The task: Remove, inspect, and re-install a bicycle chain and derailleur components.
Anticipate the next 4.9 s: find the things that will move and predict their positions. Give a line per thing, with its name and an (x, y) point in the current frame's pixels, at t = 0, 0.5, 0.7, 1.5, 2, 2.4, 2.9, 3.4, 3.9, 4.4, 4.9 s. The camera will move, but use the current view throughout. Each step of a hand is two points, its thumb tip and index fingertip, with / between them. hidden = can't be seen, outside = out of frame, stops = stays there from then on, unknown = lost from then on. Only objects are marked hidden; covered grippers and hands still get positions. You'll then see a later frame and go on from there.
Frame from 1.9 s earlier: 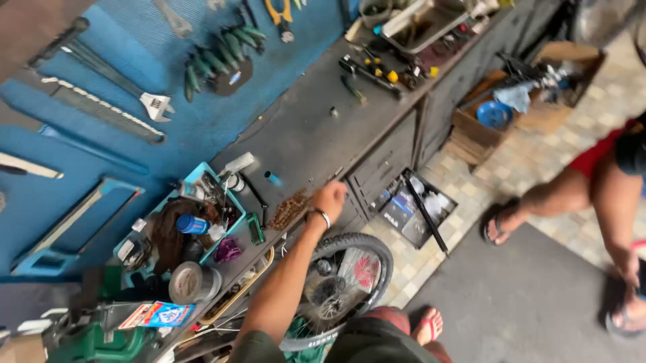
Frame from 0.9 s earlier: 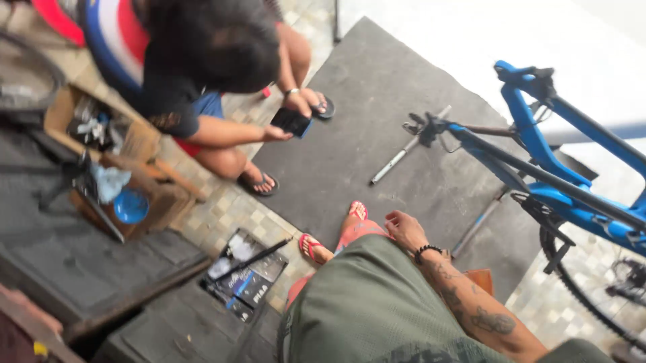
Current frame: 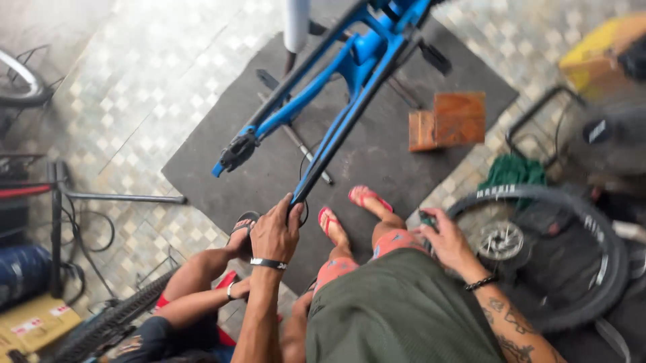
green T-handle hex key: (428, 219) (398, 216) (380, 209) (371, 204) (366, 208) (373, 220) (374, 227) (379, 225) (379, 225) (373, 226) (376, 232)
black rear derailleur: (290, 229) (347, 203) (353, 194) (362, 190) (373, 195) (388, 200) (376, 196) (361, 189) (363, 191) (362, 194) (362, 198)
left hand: (299, 202)/(290, 190) (353, 181)/(349, 169) (353, 176)/(347, 157) (347, 180)/(351, 170) (354, 187)/(352, 186) (367, 195)/(364, 195) (361, 194)/(366, 206) (351, 188)/(361, 203) (353, 191)/(361, 205) (345, 194)/(355, 205) (345, 198)/(355, 214)
right hand: (423, 226)/(422, 210) (393, 215)/(393, 209) (376, 215)/(377, 205) (364, 204)/(366, 197) (369, 210)/(370, 206) (380, 224)/(380, 220) (376, 228)/(376, 223) (377, 223)/(374, 219) (379, 222)/(371, 219) (363, 218)/(358, 222) (365, 237)/(375, 218)

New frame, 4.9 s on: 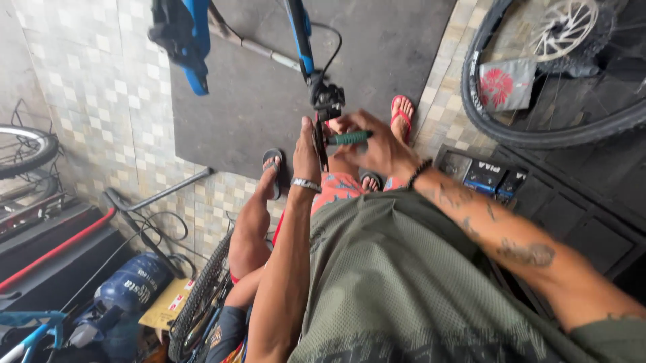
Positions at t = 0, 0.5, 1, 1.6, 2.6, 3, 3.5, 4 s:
green T-handle hex key: (349, 138) (355, 145) (349, 147) (347, 141) (338, 154) (335, 154) (346, 134) (374, 143)
black rear derailleur: (326, 105) (316, 106) (317, 107) (318, 103) (314, 102) (313, 103) (310, 106) (315, 111)
left hand: (301, 119)/(327, 128) (307, 126)/(323, 123) (319, 122)/(326, 113) (308, 118)/(336, 117) (298, 131)/(322, 128) (291, 158)/(306, 143) (301, 158)/(310, 153) (304, 160)/(314, 149)
right hand: (339, 151)/(339, 123) (356, 141)/(357, 140) (344, 144)/(342, 146) (334, 136)/(350, 133) (341, 153)/(357, 162) (335, 158)/(333, 151) (352, 131)/(353, 128) (375, 140)/(374, 139)

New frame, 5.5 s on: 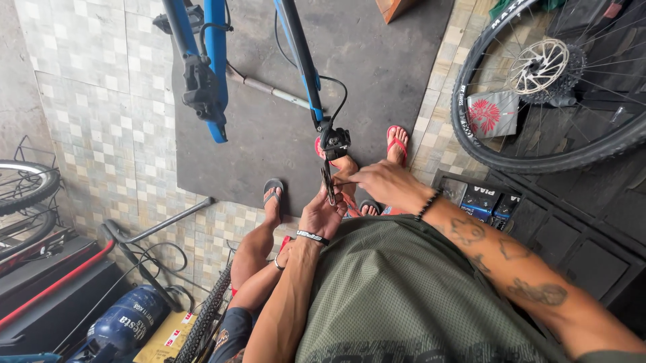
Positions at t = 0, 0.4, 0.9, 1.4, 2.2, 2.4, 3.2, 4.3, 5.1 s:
green T-handle hex key: (355, 178) (343, 180) (366, 176) (389, 171) outside outside hidden hidden hidden
black rear derailleur: (334, 146) (335, 145) (338, 145) (335, 146) (302, 144) (300, 144) (299, 144) (321, 144) (330, 134)
small toothed jockey wheel: (330, 192) (329, 190) (331, 189) (331, 191) (321, 185) (322, 185) (315, 180) hidden hidden
left hand: (323, 189)/(333, 182) (320, 187)/(328, 179) (321, 186)/(331, 179) (324, 187)/(334, 180) (311, 180)/(318, 166) (313, 179)/(319, 165) (310, 182)/(310, 168) (313, 189)/(309, 191) (328, 190)/(321, 186)
right hand: (360, 185)/(352, 178) (345, 174)/(334, 176) (345, 181)/(340, 172) (334, 185)/(336, 178) outside outside outside (316, 165)/(311, 176) (321, 151)/(326, 167)

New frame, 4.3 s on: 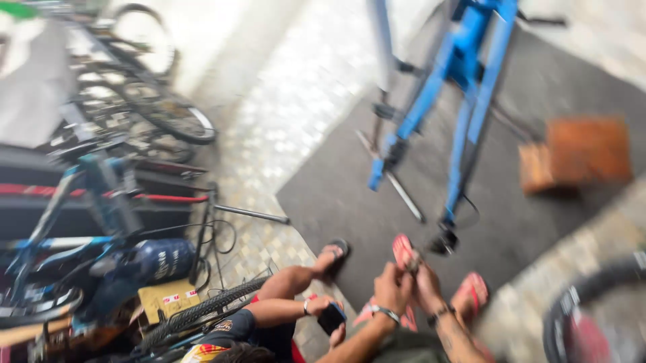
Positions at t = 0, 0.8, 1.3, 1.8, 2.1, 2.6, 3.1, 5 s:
black rear derailleur: (438, 245) (444, 242) (444, 242) (445, 248) (430, 245) (427, 245) (422, 247) hidden
small toothed jockey wheel: hidden hidden hidden hidden hidden hidden (407, 266) outside
right hand: (417, 256)/(407, 262) (424, 248)/(419, 263) (423, 246)/(419, 262) (415, 252)/(414, 268) (408, 261)/(400, 263) (406, 255)/(401, 257) (418, 255)/(411, 255) outside

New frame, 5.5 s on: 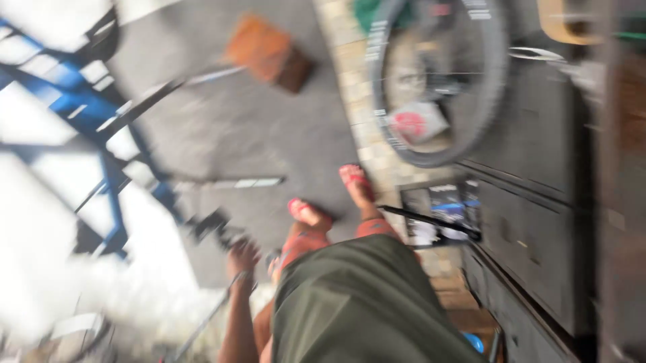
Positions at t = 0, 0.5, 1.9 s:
left hand: (249, 244)/(246, 237) (233, 245)/(227, 243) (221, 243)/(214, 238)

